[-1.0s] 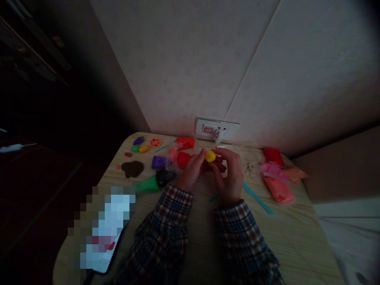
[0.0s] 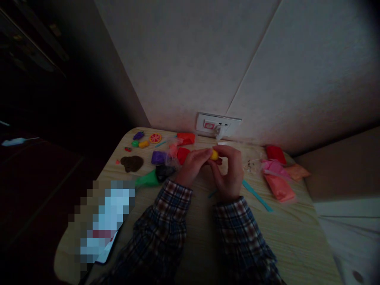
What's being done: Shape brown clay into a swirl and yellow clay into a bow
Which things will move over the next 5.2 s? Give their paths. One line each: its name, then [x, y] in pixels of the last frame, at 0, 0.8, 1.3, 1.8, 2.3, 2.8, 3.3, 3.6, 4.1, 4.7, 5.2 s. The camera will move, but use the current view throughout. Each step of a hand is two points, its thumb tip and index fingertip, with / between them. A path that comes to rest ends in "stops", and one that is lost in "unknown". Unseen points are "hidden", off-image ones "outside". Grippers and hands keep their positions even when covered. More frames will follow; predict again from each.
left hand: [215, 149]/[220, 156] [214, 150]/[219, 155] [213, 150]/[219, 156] [216, 151]/[219, 155] [213, 151]/[218, 156] [208, 147]/[216, 152] [214, 151]/[216, 151] [211, 146]/[214, 151] [214, 145]/[220, 152] [214, 148]/[220, 152] [215, 149]/[218, 155]

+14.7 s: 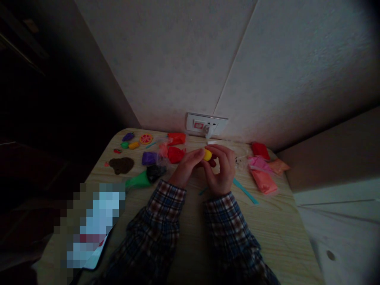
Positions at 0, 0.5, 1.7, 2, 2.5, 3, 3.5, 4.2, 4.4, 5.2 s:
left hand: [205, 150]/[213, 157] [204, 151]/[210, 156] [202, 150]/[206, 151] [205, 150]/[208, 153] [204, 152]/[208, 154] [206, 154]/[211, 158] stops

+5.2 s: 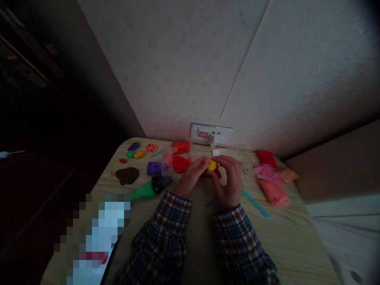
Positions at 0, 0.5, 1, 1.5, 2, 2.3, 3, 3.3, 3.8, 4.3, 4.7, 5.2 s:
yellow clay piece: [211, 165] [211, 165] [211, 166] [208, 162] [211, 179] [212, 196] [218, 192] stops
left hand: [208, 158]/[217, 166] [212, 161]/[220, 167] [214, 161]/[215, 166] [216, 162]/[213, 165] [224, 184]/[215, 179] [222, 204]/[216, 194] [225, 200]/[214, 189] [225, 198]/[215, 187] [224, 198]/[213, 189] [222, 198]/[212, 189] stops
right hand: [210, 169]/[211, 160] [209, 169]/[209, 161] [208, 169]/[208, 160] [208, 168]/[207, 159] [212, 186]/[210, 176] [213, 201]/[211, 192] [218, 197]/[220, 188] [217, 197]/[217, 188] [218, 197]/[218, 190] [216, 199]/[216, 191] [218, 197]/[217, 191] [217, 201]/[216, 194]

